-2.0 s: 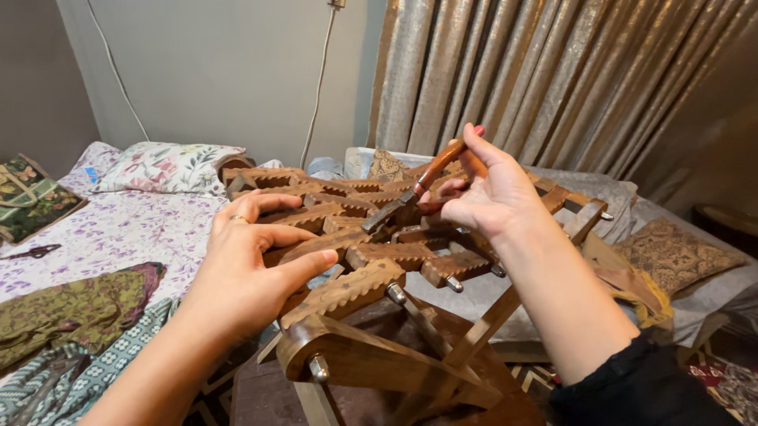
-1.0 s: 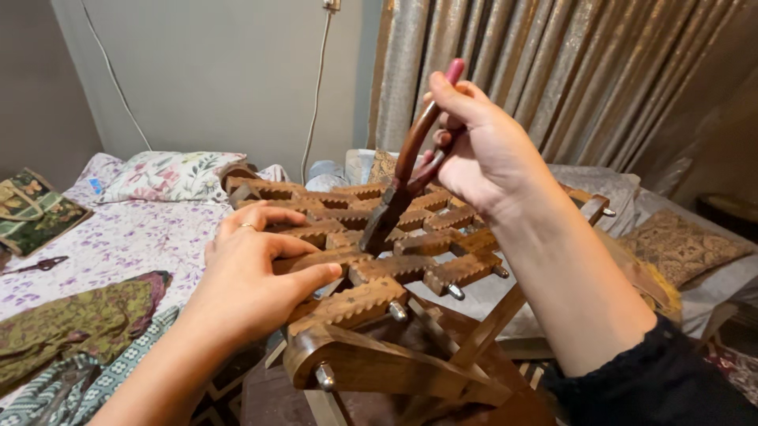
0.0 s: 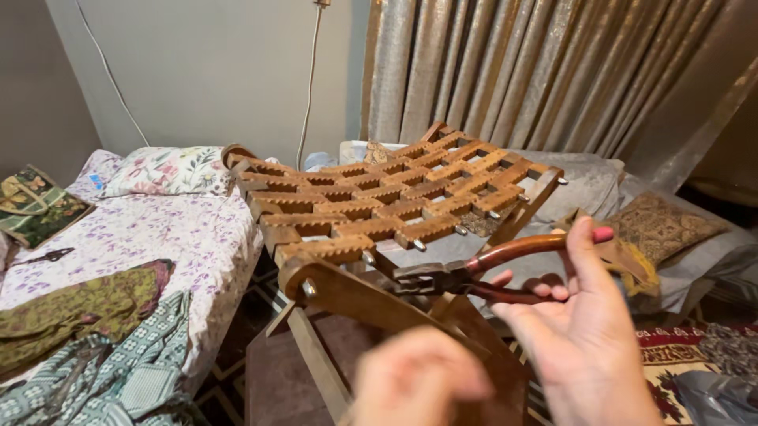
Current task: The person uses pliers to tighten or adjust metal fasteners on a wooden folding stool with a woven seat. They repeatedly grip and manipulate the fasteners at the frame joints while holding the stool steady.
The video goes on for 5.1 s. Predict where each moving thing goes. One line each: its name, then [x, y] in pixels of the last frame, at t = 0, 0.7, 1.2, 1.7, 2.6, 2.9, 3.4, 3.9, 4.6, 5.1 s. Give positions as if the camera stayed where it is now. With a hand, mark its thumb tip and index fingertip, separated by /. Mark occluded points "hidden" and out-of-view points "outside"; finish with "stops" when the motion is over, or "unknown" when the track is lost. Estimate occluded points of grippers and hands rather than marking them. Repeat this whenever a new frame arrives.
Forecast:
red-handled pliers: [480, 272] [499, 382] [496, 367] [471, 362] [417, 319] [414, 322] [407, 335] [411, 338] [397, 334] [397, 329]
left hand: [452, 366]/[468, 373] [507, 392]/[530, 385] [517, 383]/[525, 393] [489, 400]/[479, 371] [448, 378]/[458, 333] [446, 386]/[459, 344] [427, 397]/[441, 357] [425, 392]/[441, 348] [414, 373]/[440, 352] [412, 374]/[442, 363]
right hand: [593, 219]/[574, 247] [595, 366]/[518, 371] [602, 383]/[580, 406] [582, 400]/[522, 402] [517, 340]/[449, 329] [515, 347]/[449, 345] [460, 362]/[407, 404] [470, 341]/[486, 413] [454, 332]/[422, 374] [454, 328]/[421, 366]

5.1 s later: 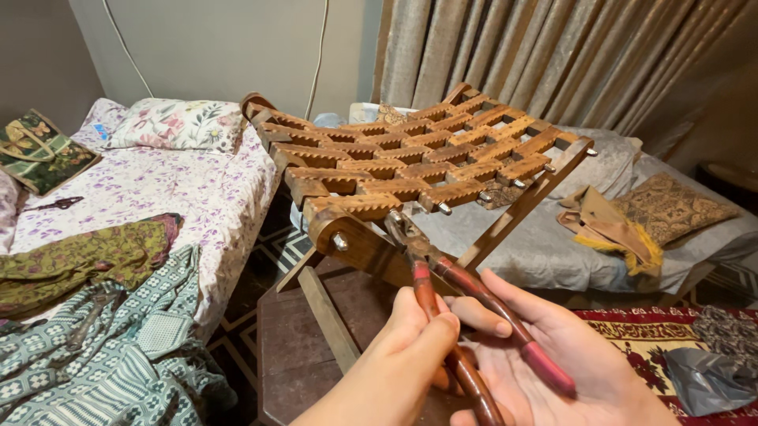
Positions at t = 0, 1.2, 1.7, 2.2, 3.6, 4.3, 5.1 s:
red-handled pliers: [434, 272] [443, 268] [446, 275] [451, 271] [443, 285] [478, 225] [459, 258]
left hand: [448, 313]/[474, 306] [342, 240]/[363, 182] [305, 210]/[367, 186] [330, 202]/[372, 184] [338, 199]/[369, 180] [345, 191]/[366, 171] [340, 194]/[362, 172]
right hand: [489, 274]/[458, 305] [485, 260]/[462, 311] [462, 296]/[460, 326] [453, 335]/[489, 304] [426, 336]/[461, 309] [482, 259]/[523, 228] [453, 300]/[491, 282]

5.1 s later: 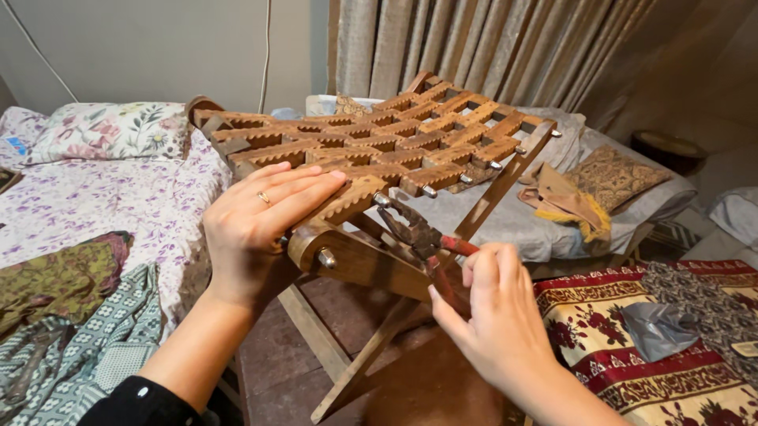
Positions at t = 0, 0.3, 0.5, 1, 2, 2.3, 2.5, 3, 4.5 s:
red-handled pliers: [438, 251] [454, 226] [466, 204] [463, 223] [462, 271] [466, 280] [465, 276] [443, 260] [436, 255]
left hand: [312, 201]/[334, 174] [313, 197]/[337, 175] [315, 196]/[339, 175] [317, 202]/[337, 177] [325, 207]/[337, 179] stops
right hand: [437, 294]/[473, 271] [467, 270]/[498, 233] [493, 233]/[512, 203] [497, 267]/[514, 243] [509, 330]/[485, 313] [549, 338]/[492, 329] [586, 361]/[497, 329] [583, 335]/[482, 310] [545, 246]/[483, 304]

